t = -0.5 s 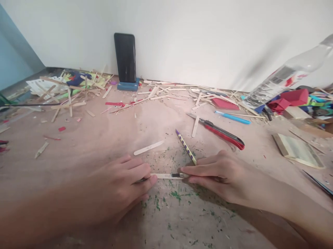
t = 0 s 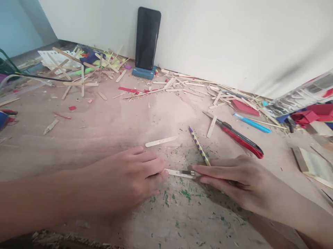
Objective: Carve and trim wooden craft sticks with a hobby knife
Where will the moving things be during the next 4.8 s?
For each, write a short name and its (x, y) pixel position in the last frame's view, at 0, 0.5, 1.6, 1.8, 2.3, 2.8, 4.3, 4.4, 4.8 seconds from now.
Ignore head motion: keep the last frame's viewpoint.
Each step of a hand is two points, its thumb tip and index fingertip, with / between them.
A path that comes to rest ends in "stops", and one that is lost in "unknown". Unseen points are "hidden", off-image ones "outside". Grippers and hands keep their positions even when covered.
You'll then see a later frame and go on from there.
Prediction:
hobby knife with dark blade: (193, 173) (190, 174) (190, 174) (190, 174) (190, 174) hidden (186, 172) stops
left hand: (161, 185)/(164, 179) (164, 187)/(164, 180) (162, 187)/(164, 179) (162, 188)/(164, 180) (162, 187)/(163, 180) (165, 188)/(167, 179) (150, 184)/(163, 179) stops
right hand: (201, 177)/(183, 170) (199, 180)/(183, 176) (200, 182)/(180, 171) (199, 179)/(180, 172) (197, 178)/(186, 178) unknown

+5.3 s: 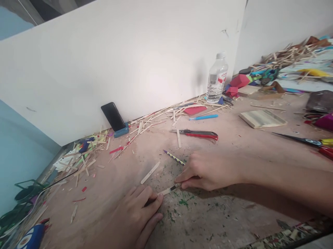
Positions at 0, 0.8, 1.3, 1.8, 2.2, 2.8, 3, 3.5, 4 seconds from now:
hobby knife with dark blade: (177, 186) (176, 185) (176, 185) (176, 185) (176, 184) (175, 185) (177, 178) (178, 183) (173, 186)
pale wooden craft stick: (150, 173) (150, 173) (150, 173) (150, 173) (150, 173) (150, 173) (150, 173) (138, 160) (129, 154)
left hand: (156, 211)/(164, 201) (157, 212)/(164, 200) (157, 212)/(165, 201) (157, 212)/(165, 201) (157, 211)/(165, 201) (158, 210)/(164, 203) (159, 208)/(163, 203) (157, 203)/(162, 204) (165, 233)/(178, 243)
right hand: (183, 192)/(185, 187) (182, 192)/(180, 186) (182, 191)/(182, 186) (181, 191)/(182, 185) (181, 191)/(182, 185) (180, 191)/(182, 186) (181, 182)/(183, 184) (180, 182)/(178, 189) (177, 186)/(173, 188)

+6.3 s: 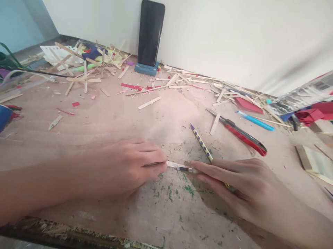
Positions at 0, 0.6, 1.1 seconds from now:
right hand: (202, 176)/(187, 166) (197, 172)/(183, 163) (193, 169)/(178, 164)

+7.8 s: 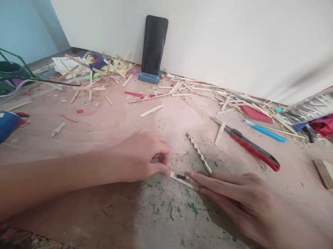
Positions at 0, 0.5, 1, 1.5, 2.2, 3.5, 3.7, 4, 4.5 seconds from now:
hobby knife with dark blade: (188, 179) (188, 180) (187, 181) (187, 181) (188, 181) (194, 180) (194, 182) (191, 181) (190, 180)
right hand: (202, 186)/(182, 176) (202, 188)/(182, 173) (201, 193)/(180, 173) (204, 197)/(185, 181) (201, 192)/(183, 176) (210, 191)/(195, 182) (211, 189)/(194, 179) (210, 194)/(192, 181) (204, 184)/(188, 184)

